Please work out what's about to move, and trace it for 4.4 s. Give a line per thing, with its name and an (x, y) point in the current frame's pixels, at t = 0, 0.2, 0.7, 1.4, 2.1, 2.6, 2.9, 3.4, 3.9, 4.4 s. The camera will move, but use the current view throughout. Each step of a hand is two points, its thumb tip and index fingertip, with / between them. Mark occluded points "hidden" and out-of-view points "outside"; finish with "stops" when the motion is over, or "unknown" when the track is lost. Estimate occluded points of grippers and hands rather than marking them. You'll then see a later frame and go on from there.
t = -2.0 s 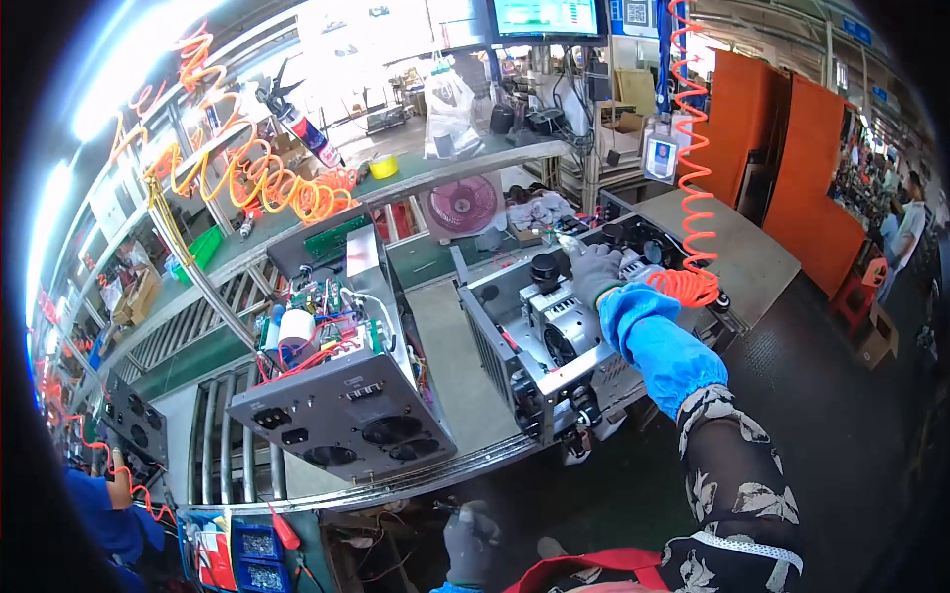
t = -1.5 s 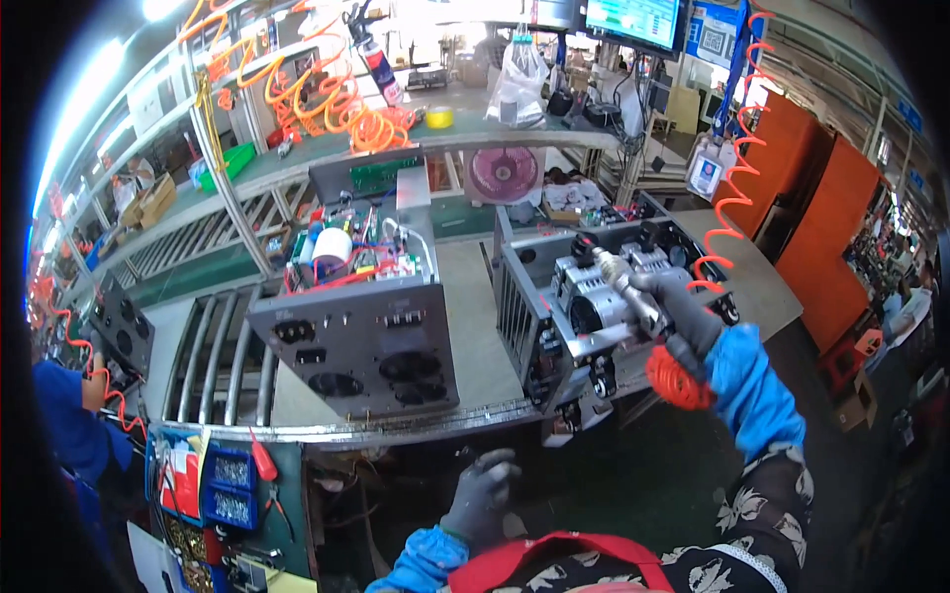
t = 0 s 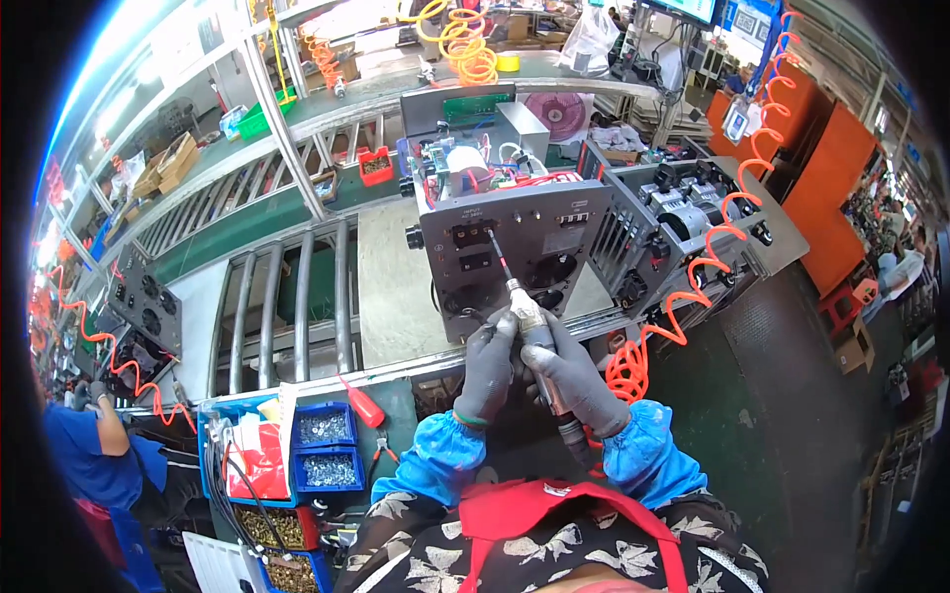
silver pneumatic screwdriver with orange coiled hose: (540, 353) (529, 344) (536, 347) (543, 394) (514, 353) (507, 354) (511, 359) (525, 407) (511, 363) (509, 359)
short black cable: (468, 316) (466, 312) (475, 308) (467, 340) (454, 309) (450, 310) (444, 308) (458, 349) (458, 365) (440, 306)
left hand: (507, 316)/(524, 306) (501, 312)/(521, 305) (506, 305)/(525, 297) (444, 253)/(459, 253) (489, 304)/(505, 314) (485, 303)/(510, 313) (483, 298)/(507, 309) (449, 259)/(469, 271) (461, 289)/(481, 302) (480, 302)/(501, 306)
right hand: (526, 352)/(531, 312) (517, 349)/(526, 313) (558, 305)/(523, 333) (538, 377)/(522, 353) (511, 338)/(508, 319) (531, 324)/(500, 346) (529, 314)/(498, 337) (527, 382)/(509, 372) (509, 343)/(499, 325) (534, 311)/(493, 332)

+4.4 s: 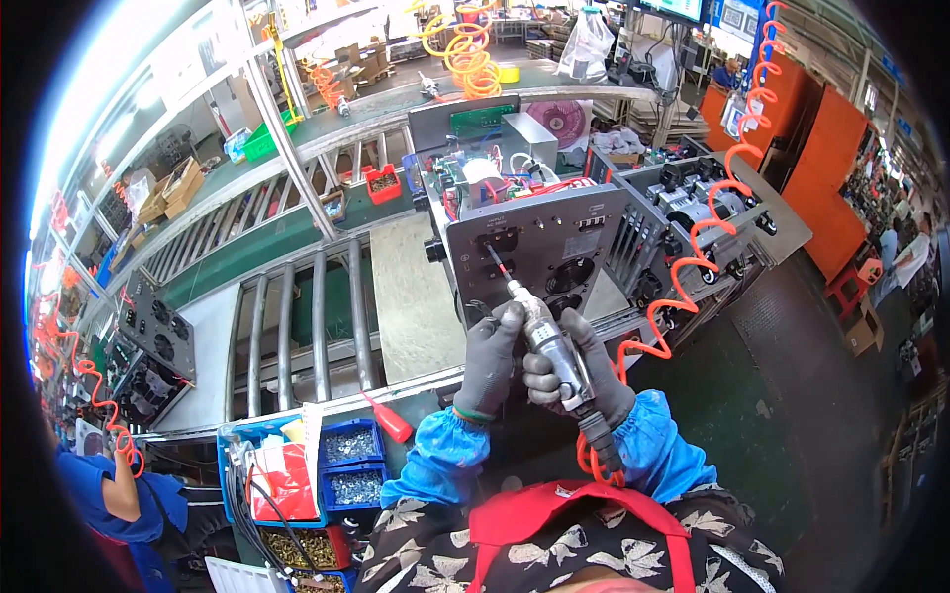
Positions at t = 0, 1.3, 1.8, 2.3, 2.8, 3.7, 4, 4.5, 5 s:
silver pneumatic screwdriver with orange coiled hose: (555, 356) (567, 398) (574, 363) (570, 352) (558, 358) (563, 354) (578, 417) (573, 434) (587, 429)
short black cable: (479, 311) (512, 359) (525, 333) (531, 324) stops
small brass screw: hidden (486, 276) (513, 245) (509, 235) hidden hidden hidden hidden hidden
left hand: (513, 307)/(532, 310) (503, 283)/(505, 292) (510, 271)/(511, 274) (509, 290)/(502, 281) (555, 414)/(564, 407) (543, 395)/(554, 374) (465, 333)/(480, 334) (469, 321)/(488, 334) (488, 339)/(491, 346)
right hand: (566, 311)/(529, 335) (562, 407)/(545, 363) (573, 349)/(557, 346) (568, 329)/(553, 341) (563, 328)/(545, 347) (552, 343)/(542, 332) (569, 428)/(552, 387) (563, 458)/(550, 403) (597, 415)/(559, 429)

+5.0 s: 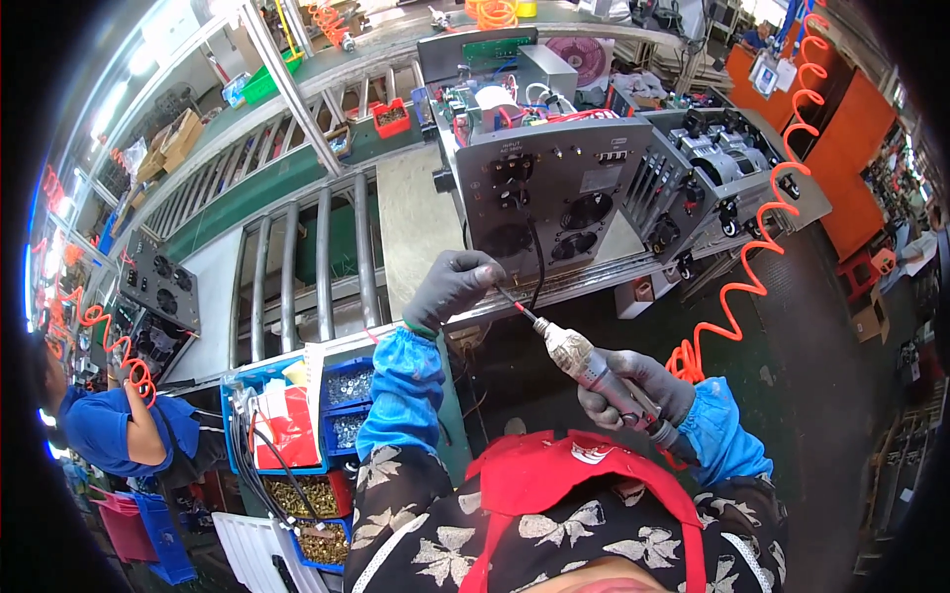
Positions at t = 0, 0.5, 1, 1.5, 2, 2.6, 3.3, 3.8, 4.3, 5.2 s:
silver pneumatic screwdriver with orange coiled hose: (598, 377) (590, 363) (600, 327) (582, 310) (576, 293) (564, 289) (592, 340) (587, 367) (582, 370) (596, 335)
small brass screw: (496, 285) (503, 249) (529, 189) (508, 184) (511, 171) hidden hidden hidden hidden hidden
left hand: (496, 274)/(499, 281) (496, 236)/(507, 236) (518, 189)/(523, 191) (522, 194)/(524, 205) (523, 190)/(525, 195) (517, 187)/(523, 192) (489, 241)/(497, 238) (474, 229)/(491, 231) (486, 234)/(502, 239) (508, 194)/(512, 192)
right hand: (612, 363)/(569, 375) (592, 372)/(565, 342) (592, 330)/(581, 295) (572, 304)/(560, 285) (569, 278)/(555, 271) (559, 266)/(545, 269) (578, 349)/(571, 311) (576, 389)/(564, 332) (569, 387)/(559, 330) (603, 324)/(574, 311)

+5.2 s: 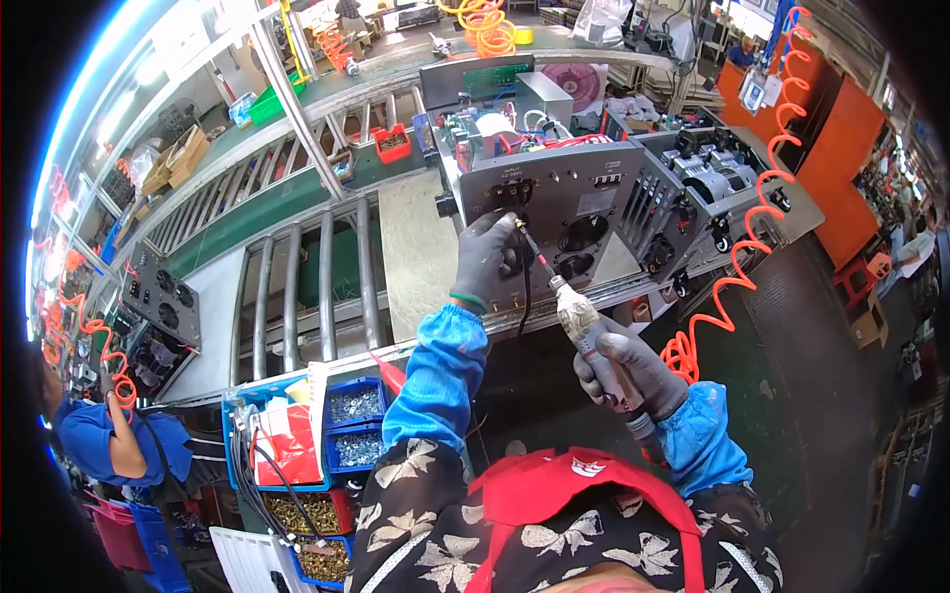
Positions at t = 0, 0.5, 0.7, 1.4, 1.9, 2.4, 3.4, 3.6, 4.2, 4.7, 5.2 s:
silver pneumatic screwdriver with orange coiled hose: (595, 348) (579, 328) (571, 316) (562, 308) (702, 183) (690, 160) stops
grey metal machine chassis: (534, 181) (534, 181) (534, 181) (534, 181) (549, 160) (540, 173) (501, 162) (527, 157) (515, 170) (490, 213) (482, 250)
small brass screw: (518, 222) (508, 208) (501, 199) hidden hidden hidden hidden hidden hidden hidden hidden
left hand: (509, 218)/(512, 216) (512, 220)/(516, 225) (511, 215)/(513, 221) (509, 218)/(514, 224) (468, 175)/(454, 172) (426, 192)/(435, 192) (374, 114)/(364, 108) (377, 112)/(378, 106) (327, 175)/(317, 173) (375, 311)/(359, 304) (404, 171)/(408, 169)
right hand: (601, 338)/(573, 328) (573, 318)/(556, 309) (566, 302)/(552, 304) (551, 297)/(544, 294) (690, 193)/(698, 166) (642, 151)/(642, 132) (574, 160)/(578, 138) (534, 196)/(535, 174) (619, 176)/(603, 144) (591, 297)/(596, 286) (585, 221)/(589, 216)

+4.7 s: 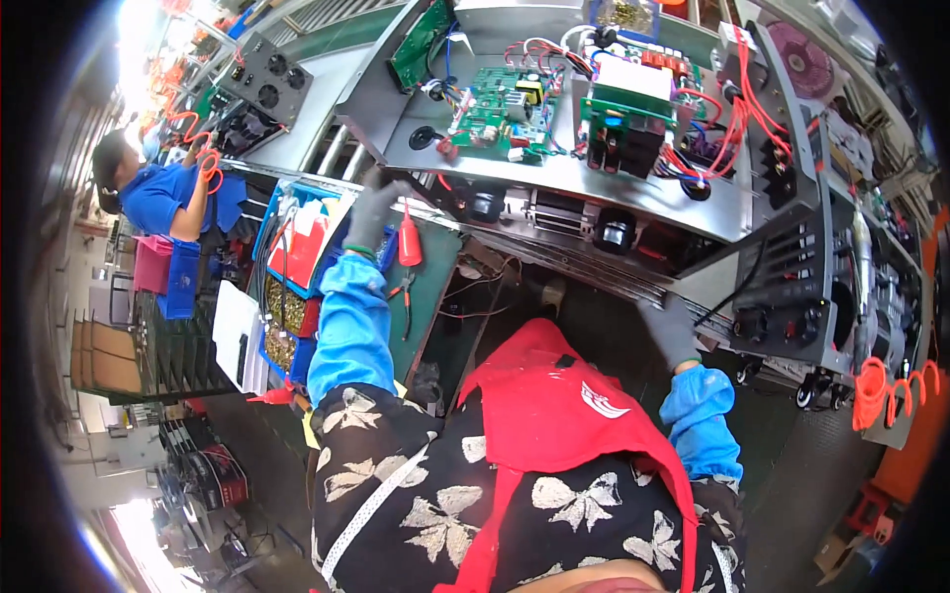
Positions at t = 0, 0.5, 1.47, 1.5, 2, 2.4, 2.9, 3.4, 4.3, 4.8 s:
grey metal machine chassis: (586, 133) (581, 167) (598, 156) (598, 154) (610, 169) (605, 179) (616, 169) stops
red squeeze bottle: (408, 242) (408, 242) (408, 242) (408, 242) (408, 242) (405, 246) (402, 251) (402, 217) (486, 137) (481, 172)
left hand: (396, 183)/(390, 167) (525, 38)/(536, 37) (406, 175)/(417, 182) (409, 170)/(419, 176) (447, 140)/(433, 153) (443, 146)/(446, 161) (397, 245)/(387, 252) (396, 208)/(399, 210) (438, 176)/(436, 161) (439, 176)/(436, 160)
right hand: (640, 300)/(660, 290) (717, 207)/(726, 205) (751, 282)/(744, 298) (752, 278)/(747, 295) (763, 249)/(783, 232) (735, 249)/(742, 243) (747, 257)/(752, 241) (563, 206)/(568, 164) (474, 139)/(470, 96) (478, 183)/(469, 146)

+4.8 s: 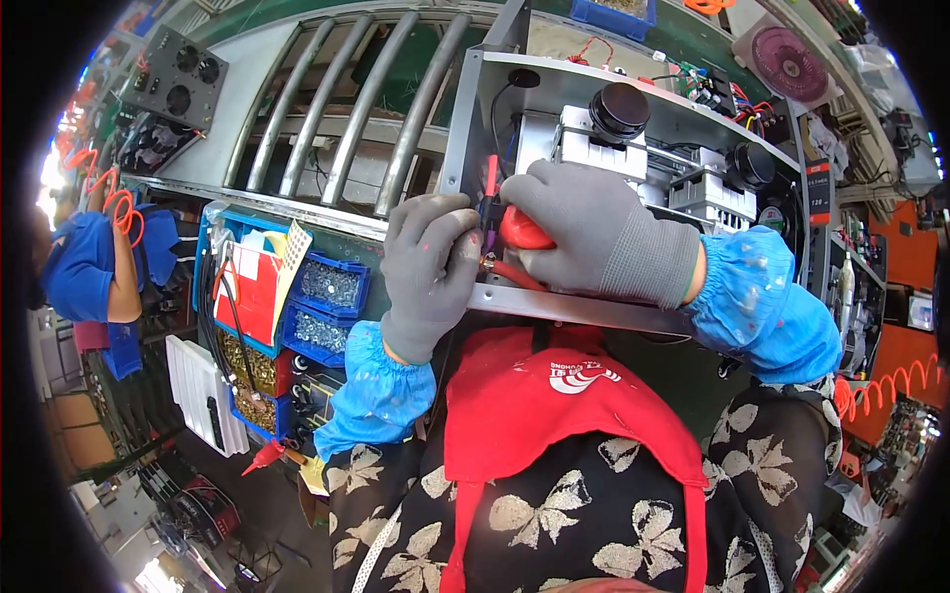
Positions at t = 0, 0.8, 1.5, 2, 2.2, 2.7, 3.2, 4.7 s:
red squeeze bottle: (525, 228) (517, 236) (516, 248) (514, 243) (513, 242) (545, 226) (394, 261) (386, 280)
right hand: (531, 251)/(516, 197) (521, 249)/(516, 213) (525, 260)/(509, 231) (526, 259)/(506, 226) (524, 256)/(508, 223) (557, 244)/(533, 199) (541, 331)/(499, 285) (569, 323)/(567, 290)

